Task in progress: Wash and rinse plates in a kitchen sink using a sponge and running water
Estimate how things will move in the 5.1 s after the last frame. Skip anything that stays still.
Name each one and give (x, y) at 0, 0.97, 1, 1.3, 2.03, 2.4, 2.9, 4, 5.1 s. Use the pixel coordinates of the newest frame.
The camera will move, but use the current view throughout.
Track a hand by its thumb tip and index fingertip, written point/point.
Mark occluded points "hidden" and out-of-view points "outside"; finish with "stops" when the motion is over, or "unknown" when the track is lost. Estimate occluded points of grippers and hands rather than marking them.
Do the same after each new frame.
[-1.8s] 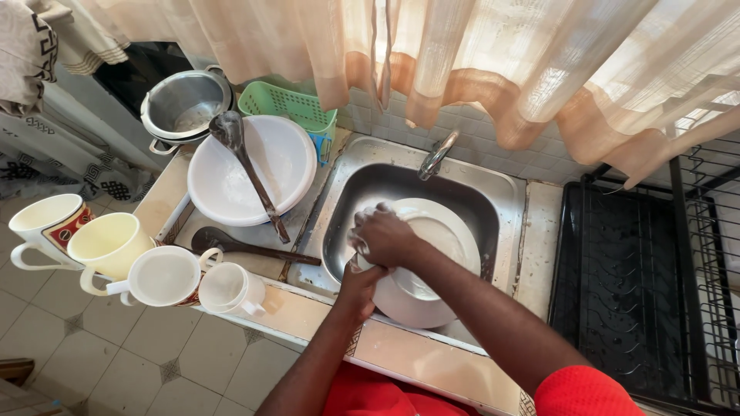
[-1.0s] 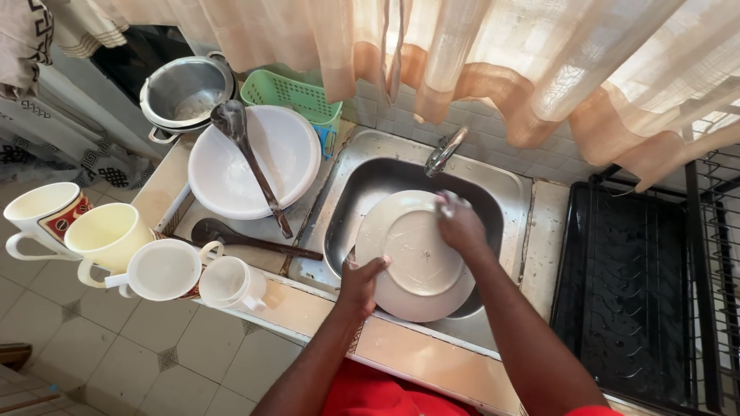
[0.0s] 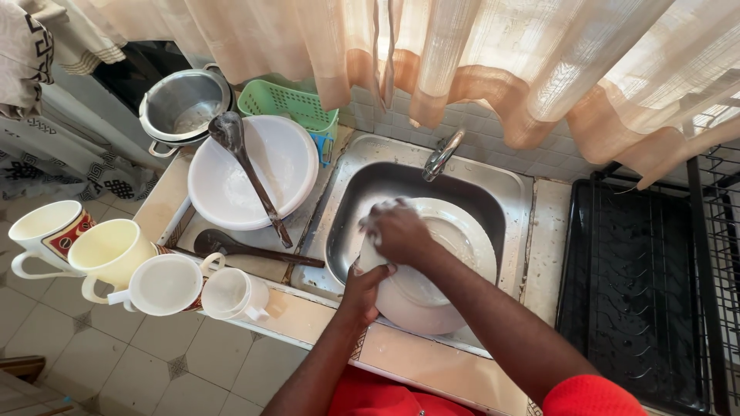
red plate with pink rim and white underside: (428, 266) (422, 257) (423, 258) (422, 265) (422, 264) (412, 258) (424, 263) (420, 265) (413, 245)
purple soapy sponge: (379, 217) (453, 205) (451, 205) (402, 203) (394, 210) (438, 201) (468, 220) (415, 201) (477, 231)
left hand: (400, 268)/(391, 250) (391, 254)/(386, 244) (389, 254)/(387, 245) (387, 257)/(388, 249) (394, 272)/(383, 251) (389, 263)/(376, 247) (383, 253)/(386, 242) (396, 260)/(385, 253) (393, 263)/(381, 243)
right hand: (365, 234)/(373, 236) (446, 198)/(446, 192) (444, 197)/(443, 193) (389, 204)/(401, 204) (385, 224)/(384, 214) (438, 218)/(431, 204) (445, 229)/(452, 208) (411, 205)/(413, 197) (468, 231)/(476, 222)

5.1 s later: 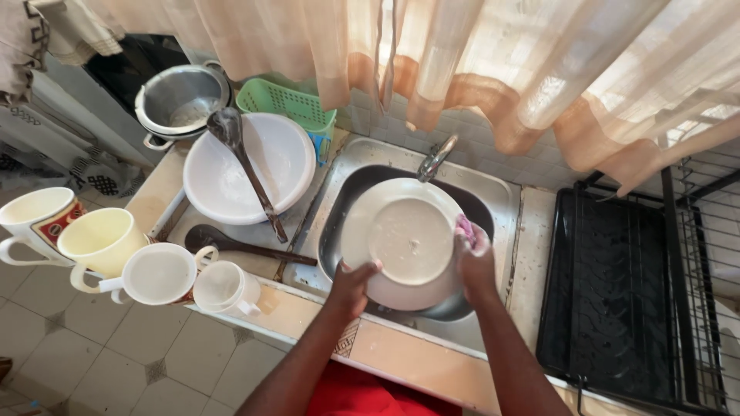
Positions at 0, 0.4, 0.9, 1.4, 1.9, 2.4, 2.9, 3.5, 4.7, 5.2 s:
red plate with pink rim and white underside: (406, 244) (420, 247) (423, 263) (399, 252) (411, 258) (406, 255) (407, 252) (404, 250) (412, 258) (413, 262)
purple soapy sponge: (467, 232) (479, 255) (477, 231) (444, 273) (393, 218) (440, 247) (389, 275) (418, 260) (471, 273) (470, 275)
left hand: (386, 260)/(374, 241) (364, 244)/(366, 243) (376, 260)/(384, 252) (368, 273)/(372, 257) (373, 293)/(376, 269) (372, 288)/(374, 261) (366, 293)/(367, 271) (367, 266)/(368, 249) (373, 269)/(376, 253) (356, 260)/(359, 253)
right hand: (459, 231)/(466, 224) (483, 230)/(487, 230) (489, 239)/(474, 249) (441, 276)/(440, 270) (391, 233)/(388, 230) (440, 253)/(447, 259) (395, 289)/(389, 277) (430, 278)/(418, 269) (479, 295)/(471, 283) (456, 294)/(455, 268)

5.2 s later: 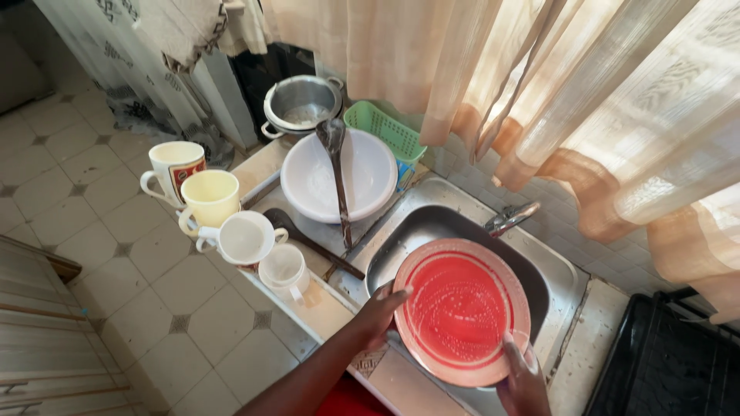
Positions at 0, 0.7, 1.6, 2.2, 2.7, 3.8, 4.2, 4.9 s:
red plate with pink rim and white underside: (461, 311) (424, 280) (362, 171) (356, 173) stops
purple soapy sponge: (516, 347) (485, 310) (438, 243) (406, 198) (410, 200) (391, 224) (402, 241) (402, 310)
dark wooden ladle: (339, 179) (334, 179) (349, 173) (351, 190) (355, 189) (355, 188) (348, 222) (366, 292)
left hand: (411, 287)/(412, 283) (338, 226)/(343, 243) (337, 238)/(340, 258) (344, 246)/(344, 264) (357, 249)/(358, 263) (353, 242)/(364, 239) (386, 290)/(386, 292) (403, 351)/(401, 364)
right hand: (494, 360)/(501, 333) (465, 311)/(465, 292) (399, 187)/(397, 183) (381, 184)/(396, 187) (389, 194)/(392, 206) (397, 204)/(393, 201) (398, 217)/(390, 246) (399, 323)/(405, 321)

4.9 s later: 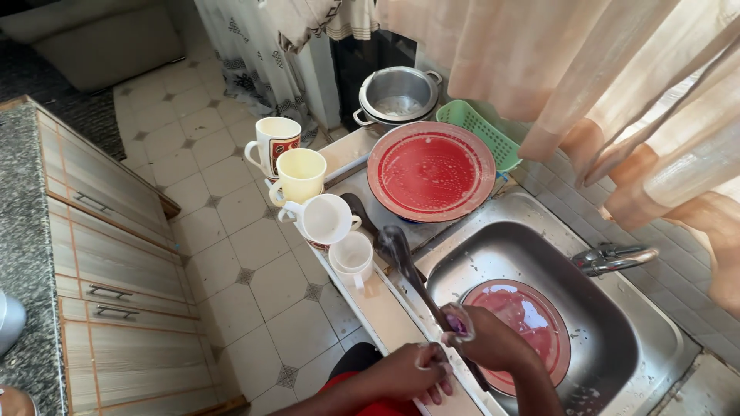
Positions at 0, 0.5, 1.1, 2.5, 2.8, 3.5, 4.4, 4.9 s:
purple soapy sponge: (456, 324) (419, 276) (425, 269) (572, 363) hidden hidden hidden hidden
dark wooden ladle: (423, 296) (400, 263) (390, 244) stops
left hand: (449, 366)/(445, 378) (435, 358)/(429, 362) (422, 355)/(424, 356) (497, 309)/(479, 287) (488, 309)/(466, 282) (467, 313)/(450, 281) (471, 312)/(459, 284) (475, 296)/(474, 283)
right hand: (450, 336)/(456, 336) (416, 285)/(421, 283) (415, 278)/(415, 259) (551, 362)/(571, 364) (551, 365)/(576, 363) (555, 366)/(576, 368) (555, 365)/(565, 365) (561, 367)/(567, 363)

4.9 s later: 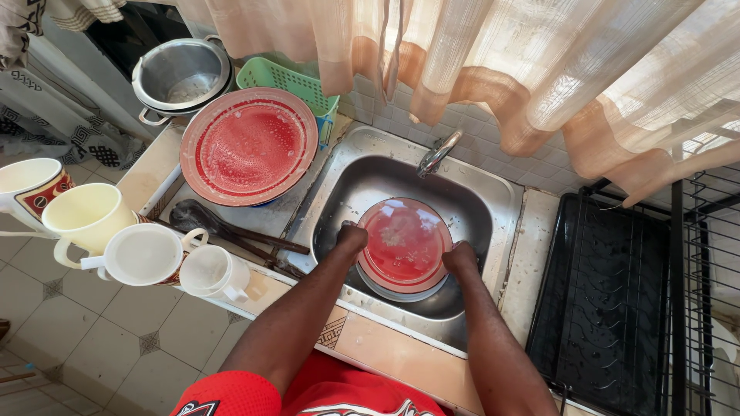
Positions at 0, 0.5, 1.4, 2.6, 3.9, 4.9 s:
purple soapy sponge: hidden (459, 243) (463, 242) (470, 229) (384, 260) (417, 205)
red plate with pink striped rim: (404, 245) (404, 241) (406, 237) (412, 224) (406, 240) (406, 243)
left hand: (361, 239)/(357, 228) (361, 239)/(362, 226) (361, 233)/(365, 221) (370, 214)/(370, 212) (369, 265)/(370, 247) (372, 265)/(375, 245)
right hand: (447, 257)/(451, 251) (448, 252)/(452, 247) (450, 252)/(452, 245) (458, 234)/(463, 227) (384, 270)/(381, 264) (411, 213)/(413, 203)

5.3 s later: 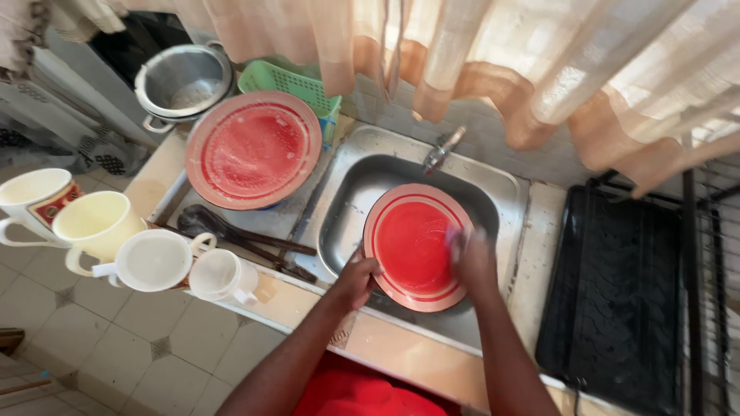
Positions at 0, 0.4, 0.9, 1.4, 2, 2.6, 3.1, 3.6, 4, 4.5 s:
purple soapy sponge: (454, 240) (389, 215) (404, 199) (373, 248) (386, 225) (375, 276) (465, 235) (377, 265) (435, 229) (436, 229)
red plate with pink striped rim: (420, 247) (422, 250) (427, 259) (424, 254) (430, 257) (424, 254) (422, 258) (419, 250) (423, 262) (422, 260)
left hand: (383, 269)/(387, 239) (380, 284)/(383, 256) (379, 288)/(388, 258) (383, 283)/(390, 251) (382, 282)/(386, 250) (374, 267)/(382, 254) (379, 281)/(382, 255) (375, 285)/(376, 261) (381, 287)/(386, 250) (379, 279)/(381, 252)
right hand: (454, 239)/(462, 241) (391, 227)/(385, 222) (406, 209)/(405, 203) (377, 261)/(373, 257) (383, 235)/(385, 232) (370, 282)/(370, 274) (464, 247)/(467, 245) (377, 277)/(372, 270) (438, 227)/(442, 227) (435, 239)/(430, 235)

